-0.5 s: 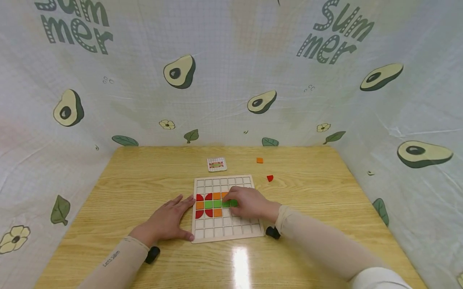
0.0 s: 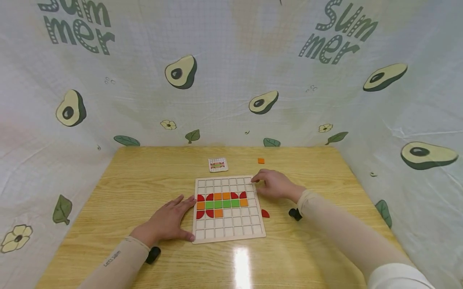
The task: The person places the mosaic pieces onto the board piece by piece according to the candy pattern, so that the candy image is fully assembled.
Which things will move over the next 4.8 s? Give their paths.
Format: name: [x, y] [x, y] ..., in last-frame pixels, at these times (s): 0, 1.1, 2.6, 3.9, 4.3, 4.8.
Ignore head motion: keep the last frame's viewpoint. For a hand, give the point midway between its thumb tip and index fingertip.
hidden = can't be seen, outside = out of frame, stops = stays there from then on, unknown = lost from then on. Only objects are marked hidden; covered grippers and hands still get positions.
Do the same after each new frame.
orange square mosaic piece: [261, 161] [260, 160] [261, 169] [234, 211] [228, 213] [227, 213]
right hand: [256, 187] [265, 161] [264, 171] [234, 213] [229, 216] [228, 215]

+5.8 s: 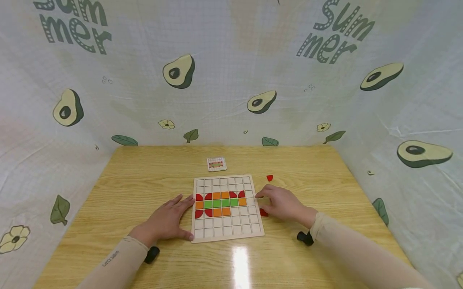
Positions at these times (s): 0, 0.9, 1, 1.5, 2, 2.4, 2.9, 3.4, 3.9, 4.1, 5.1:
red quarter-circle mosaic piece: [263, 213] [263, 209] [263, 208] [261, 207] [261, 206] [261, 205] [261, 202] [260, 201] [262, 201] [263, 204] [266, 206]

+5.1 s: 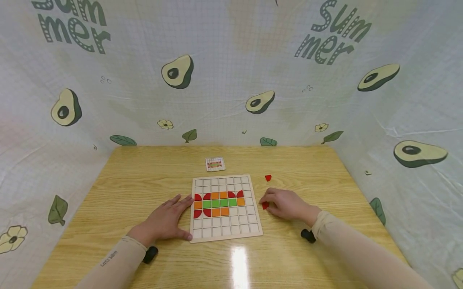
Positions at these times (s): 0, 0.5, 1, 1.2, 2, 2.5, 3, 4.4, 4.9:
red quarter-circle mosaic piece: [265, 206] [265, 206] [264, 206] [264, 206] [264, 205] [263, 205] [262, 205] [233, 210] [233, 210]
right hand: [266, 209] [265, 211] [264, 210] [264, 209] [265, 209] [263, 209] [263, 209] [231, 213] [236, 211]

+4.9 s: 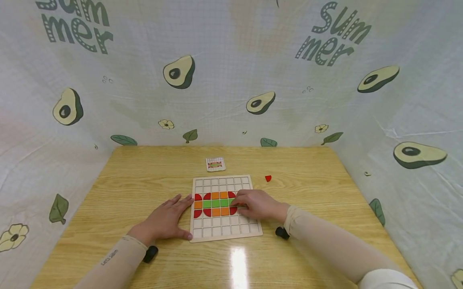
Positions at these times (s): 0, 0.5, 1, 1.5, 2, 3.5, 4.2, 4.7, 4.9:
red quarter-circle mosaic piece: [268, 178] [268, 178] [268, 179] [269, 182] [266, 187] [268, 191] [264, 193] [248, 204] [244, 209]
right hand: [236, 211] [261, 194] [273, 183] [272, 185] [269, 190] [271, 193] [266, 197] [250, 208] [246, 211]

